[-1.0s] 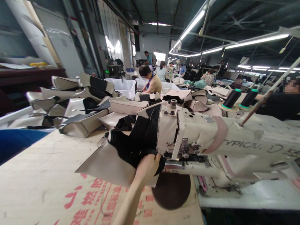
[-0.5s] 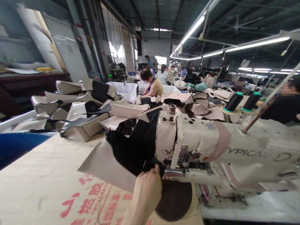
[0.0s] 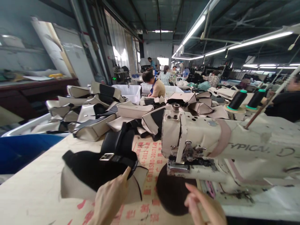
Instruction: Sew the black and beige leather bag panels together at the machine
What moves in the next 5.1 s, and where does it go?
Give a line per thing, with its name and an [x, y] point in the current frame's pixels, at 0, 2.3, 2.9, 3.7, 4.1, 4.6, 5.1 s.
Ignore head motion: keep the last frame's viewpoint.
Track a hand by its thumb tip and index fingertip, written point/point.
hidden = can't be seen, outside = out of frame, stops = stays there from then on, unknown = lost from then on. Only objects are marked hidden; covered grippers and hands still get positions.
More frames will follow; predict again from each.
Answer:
black and beige leather bag: [104, 167] outside [167, 224] [165, 214] outside outside outside

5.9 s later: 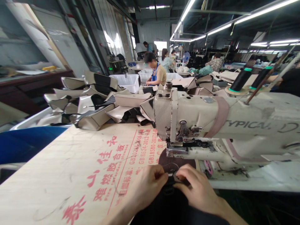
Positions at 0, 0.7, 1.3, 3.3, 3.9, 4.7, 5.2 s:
black and beige leather bag: [168, 205] [169, 205] [167, 205] [136, 181] [135, 175] [135, 176] [138, 176]
left hand: [167, 174]/[162, 185] [156, 187]/[168, 179] [151, 181]/[159, 170] [165, 146]/[161, 146] [164, 145]/[161, 143] stops
right hand: [177, 184]/[175, 179] [177, 180]/[172, 179] [174, 175]/[169, 176] [168, 152]/[162, 155] [169, 148]/[163, 151] [170, 148]/[163, 153] [230, 159]/[233, 154]

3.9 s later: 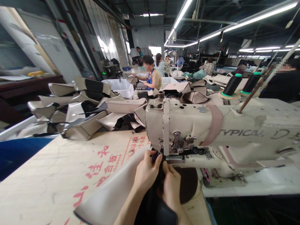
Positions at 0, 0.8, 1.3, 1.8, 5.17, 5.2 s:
black and beige leather bag: [129, 194] [129, 194] [133, 192] [133, 195] [125, 201] [124, 203]
left hand: [160, 156]/[157, 154] [160, 155]/[156, 154] [159, 155]/[156, 153] [160, 155]/[156, 155] [129, 196]/[127, 187] [130, 196]/[128, 187]
right hand: [165, 160]/[159, 162] [166, 159]/[160, 165] [229, 168]/[231, 162] [260, 183]/[265, 169] unknown

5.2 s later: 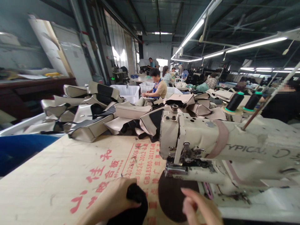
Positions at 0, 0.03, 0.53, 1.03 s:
black and beige leather bag: [129, 207] [128, 210] [123, 220] outside
left hand: [134, 203]/[132, 194] [135, 203]/[132, 194] [137, 202]/[133, 193] outside/[118, 217]

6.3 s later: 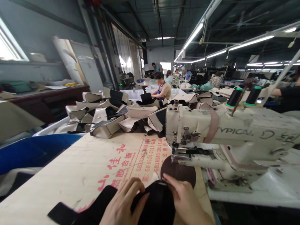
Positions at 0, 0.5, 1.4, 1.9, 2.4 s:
black and beige leather bag: [145, 205] [171, 194] [171, 192] [166, 197] [165, 203]
left hand: [148, 192]/[149, 184] [163, 181]/[174, 173] [179, 172]/[171, 181] [177, 171]/[170, 181] [164, 188]/[175, 177]
right hand: [170, 186]/[160, 174] [182, 180]/[175, 171] [184, 183]/[181, 189] [181, 180]/[176, 180] [180, 179]/[177, 179]

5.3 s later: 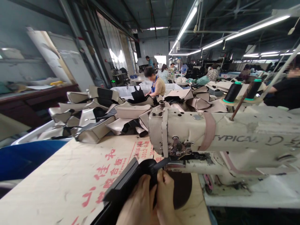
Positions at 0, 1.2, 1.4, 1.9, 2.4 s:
black and beige leather bag: [134, 186] [134, 210] [150, 212] [159, 203] [158, 206]
left hand: [153, 194]/[153, 182] outside [159, 195]/[169, 185] [158, 189]/[171, 176] [162, 185]/[171, 186]
right hand: [159, 168]/[154, 177] [177, 200]/[171, 195] [176, 190]/[171, 189] [175, 184]/[172, 186] [174, 188]/[170, 188]

